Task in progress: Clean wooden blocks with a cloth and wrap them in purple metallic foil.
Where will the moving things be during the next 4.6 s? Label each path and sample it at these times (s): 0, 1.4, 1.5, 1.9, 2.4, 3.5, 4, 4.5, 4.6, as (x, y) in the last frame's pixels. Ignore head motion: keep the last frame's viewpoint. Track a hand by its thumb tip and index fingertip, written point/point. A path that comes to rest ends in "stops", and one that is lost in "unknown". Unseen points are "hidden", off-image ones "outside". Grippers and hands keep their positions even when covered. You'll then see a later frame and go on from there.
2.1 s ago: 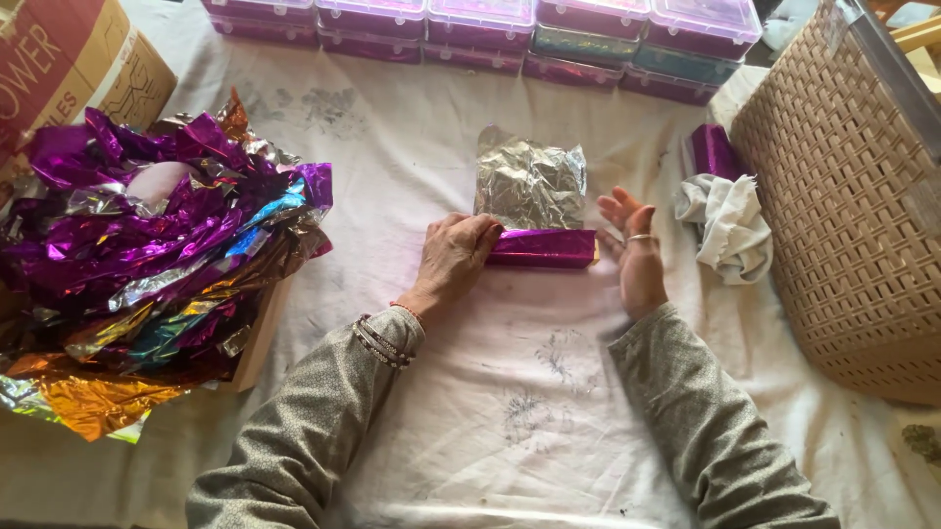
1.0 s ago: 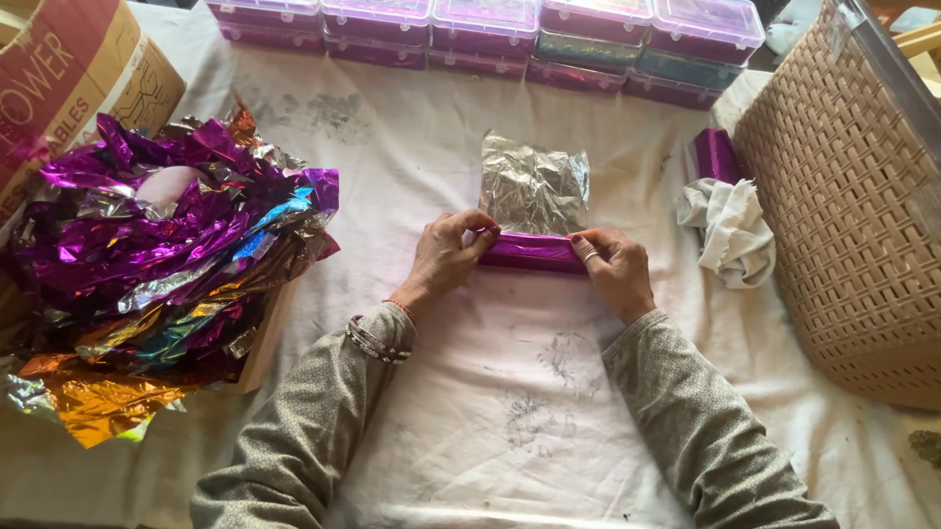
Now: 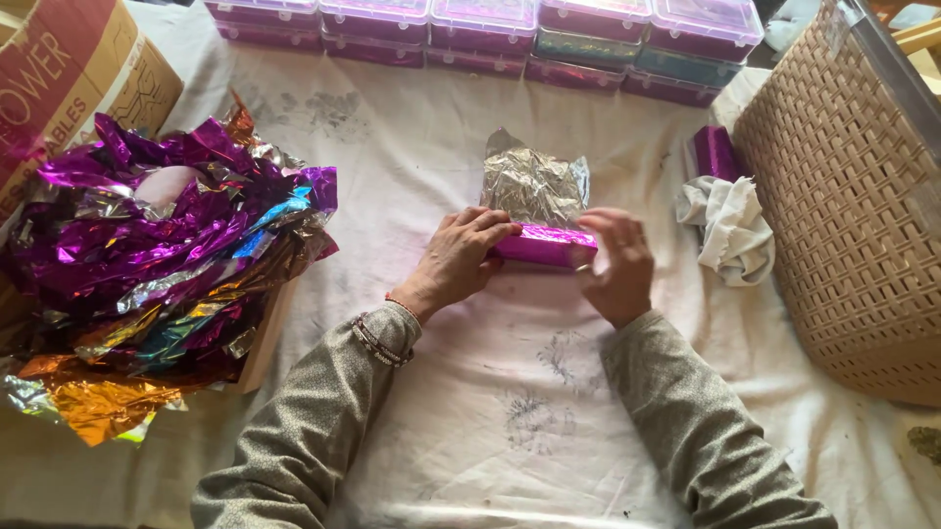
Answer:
left hand: (498, 262)/(518, 225) (497, 240)/(489, 230) (500, 241)/(497, 229) (498, 251)/(507, 230) (490, 238)/(488, 233) (489, 243)/(485, 235) (490, 251)/(501, 230) (490, 239)/(492, 224) (495, 241)/(496, 233)
right hand: (579, 239)/(583, 222) (572, 240)/(571, 248) (573, 241)/(572, 242) (562, 260)/(558, 241) (567, 245)/(565, 242) (566, 244)/(560, 241) (563, 259)/(563, 240) (568, 247)/(564, 243) (567, 251)/(566, 238)

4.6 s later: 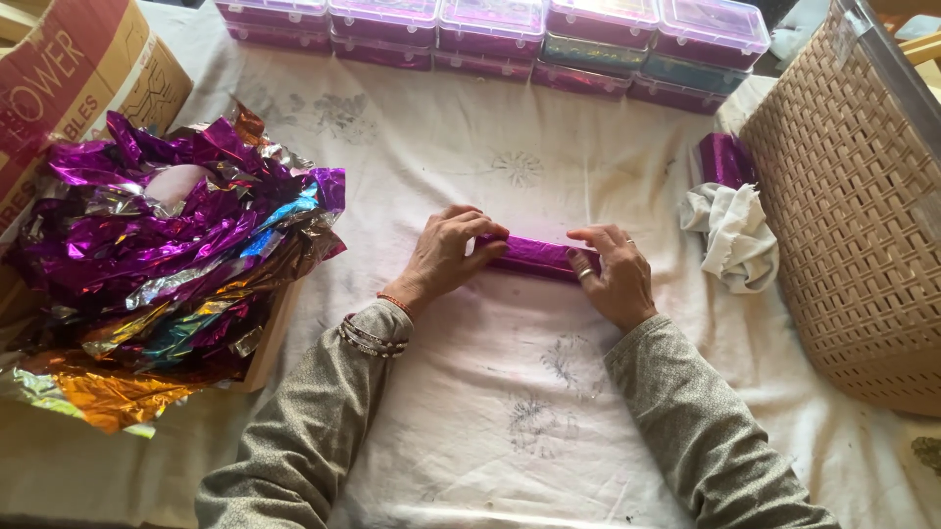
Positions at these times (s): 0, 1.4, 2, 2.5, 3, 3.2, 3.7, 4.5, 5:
purple foil-wrapped block: (534, 256) (531, 256) (530, 253) (530, 248) (534, 250) (530, 250) (531, 246) (530, 246) (654, 168)
white cloth: (731, 235) (731, 235) (731, 235) (731, 235) (731, 235) (714, 220) (749, 297) (791, 326) (791, 326)
left hand: (502, 241)/(504, 233) (497, 250)/(504, 231) (505, 260)/(502, 237) (492, 243)/(500, 224) (495, 236)/(497, 226) (494, 235)/(496, 225) (495, 235)/(496, 224) (491, 237)/(493, 224) (488, 231)/(483, 200)
right hand: (574, 251)/(573, 239) (566, 260)/(562, 242) (568, 253)/(567, 241) (562, 275)/(563, 237) (639, 220)/(658, 191) (714, 246)/(723, 221) (736, 321)/(766, 299) (570, 267)/(564, 231) (666, 205)/(692, 180)

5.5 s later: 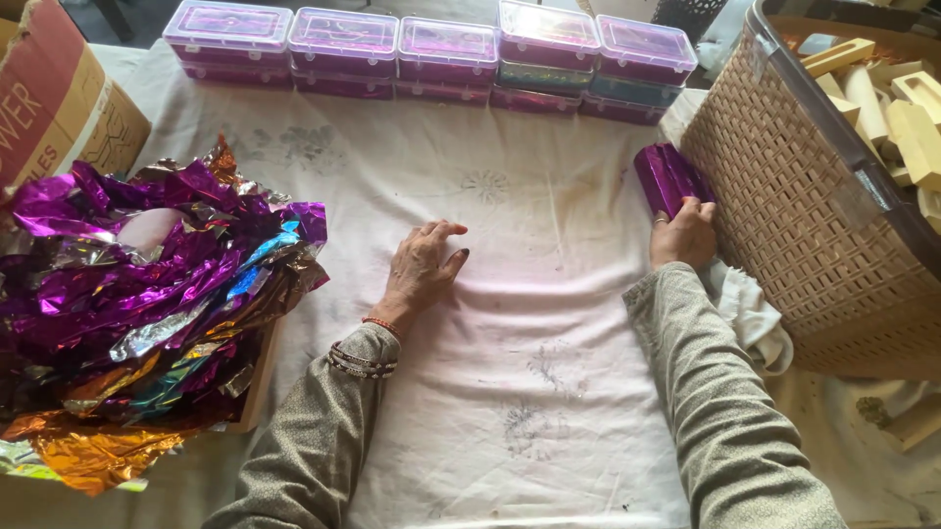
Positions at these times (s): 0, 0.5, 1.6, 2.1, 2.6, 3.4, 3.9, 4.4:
white cloth: (751, 316) (751, 316) (751, 316) (751, 316) (751, 316) (751, 316) (637, 232) (536, 260)
slotted wooden block: hidden hidden hidden hidden (824, 115) (561, 246) (561, 246) (499, 257)
slotted wooden block: hidden hidden hidden hidden outside (554, 282) stops
left hand: (464, 254)/(462, 231) (465, 255)/(465, 236) (465, 255)/(465, 242) (466, 256)/(467, 241) (467, 256)/(467, 243) (470, 246)/(465, 234) (469, 255)/(466, 240) (489, 277)/(476, 249)
right hand: (659, 215)/(685, 204) (658, 213)/(687, 189) (904, 163)/outside unknown

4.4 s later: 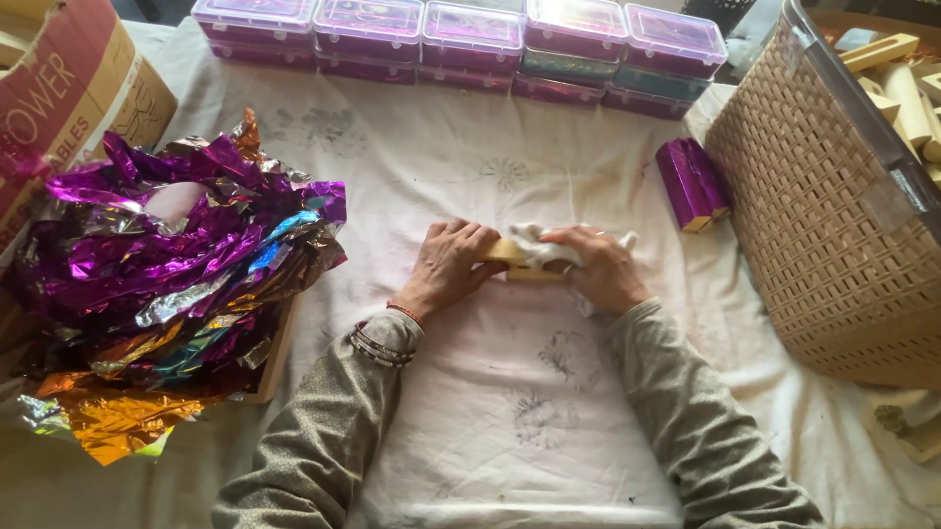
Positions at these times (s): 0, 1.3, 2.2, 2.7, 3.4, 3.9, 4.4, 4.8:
white cloth: (556, 250) (637, 150) (494, 249) (592, 200) (609, 210) (634, 196) (618, 197) (537, 226)
slotted wooden block: (515, 250) (578, 232) (535, 209) (550, 249) (511, 222) (485, 218) stops
slotted wooden block: (535, 272) (535, 272) (535, 272) (535, 272) (535, 272) (554, 250) (574, 252) (540, 188)
left hand: (505, 269)/(492, 241) (563, 267)/(548, 245) (522, 278)/(511, 265) (538, 295)/(532, 273) (522, 261)/(504, 219) (536, 274)/(512, 267) (539, 267)/(554, 274) (521, 251)/(514, 222)
right hand: (562, 268)/(542, 239) (634, 149)/(618, 152) (500, 259)/(499, 234) (591, 201)/(598, 204) (633, 195)/(624, 214) (645, 193)/(642, 194) (633, 195)/(630, 198) (529, 225)/(529, 220)

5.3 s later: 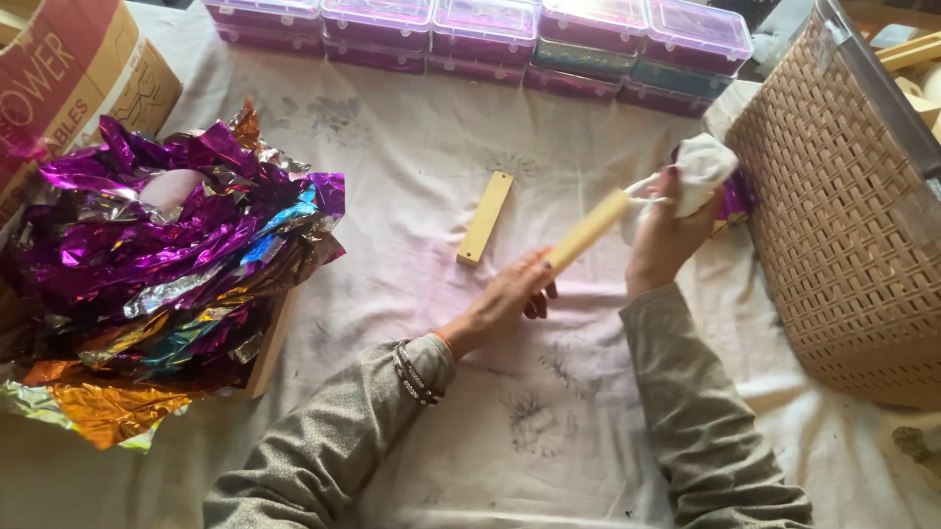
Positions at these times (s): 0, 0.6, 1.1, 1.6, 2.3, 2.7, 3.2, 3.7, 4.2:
white cloth: (691, 173) (637, 196) (567, 225) (610, 217) (620, 212) (529, 226) (522, 237) (634, 194) (649, 217)
slotted wooden block: (485, 217) (485, 217) (485, 217) (485, 217) (517, 228) (520, 248) (561, 232) (538, 236) (508, 215)
slotted wooden block: (584, 235) (573, 234) (576, 222) (543, 244) (543, 244) (543, 244) (543, 244) (543, 244) (529, 242)
left hand: (551, 273)/(562, 259) (535, 253)/(542, 272) (547, 270)/(542, 233) (515, 239)/(504, 208) (501, 245)/(496, 202) (516, 256)/(511, 211) (526, 269)/(517, 237) (516, 261)/(509, 231) (494, 238)/(486, 212)
right hand: (671, 172)/(688, 166) (646, 190)/(639, 196) (586, 199)/(575, 199) (596, 219)/(630, 206) (611, 220)/(630, 206) (526, 242)/(536, 221) (524, 246)/(533, 215) (609, 197)/(659, 172) (541, 257)/(552, 196)

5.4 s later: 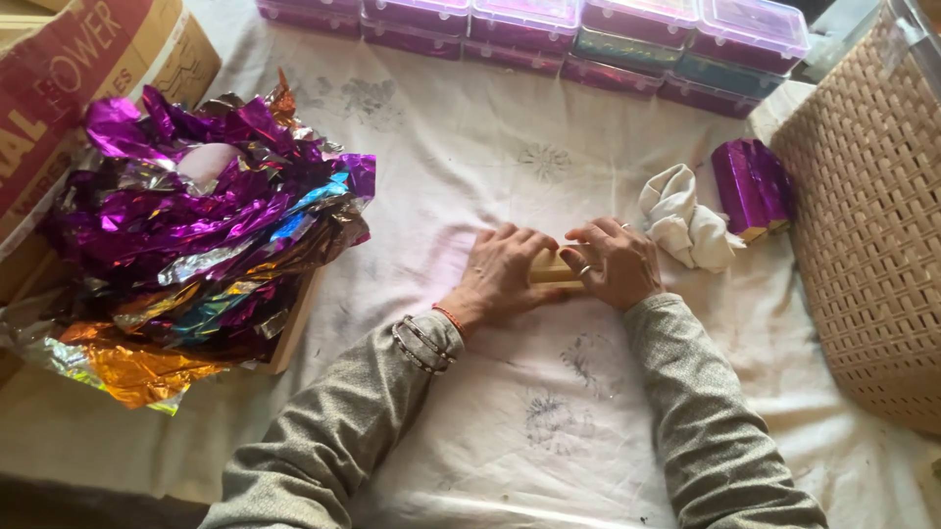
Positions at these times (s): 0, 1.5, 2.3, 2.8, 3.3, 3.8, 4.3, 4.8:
slotted wooden block: (550, 264) (556, 235) (563, 231) (564, 237) (579, 220) (537, 249) (535, 253) (536, 257)
slotted wooden block: (554, 281) (550, 260) (549, 254) (550, 257) (559, 258) (539, 264) stops
left hand: (559, 290)/(552, 246) (531, 260)/(518, 192) (534, 263)/(517, 205) (537, 266)/(523, 206) (538, 267)/(522, 205) (548, 273)/(531, 222) (537, 266)/(526, 236) (546, 275)/(534, 239)
right hand: (564, 251)/(572, 236) (566, 246)/(569, 229) (573, 241)/(582, 221) (576, 245)/(578, 221) (592, 224)/(603, 221) (554, 243)/(556, 240) (552, 246)/(550, 237) (552, 253)/(550, 241)

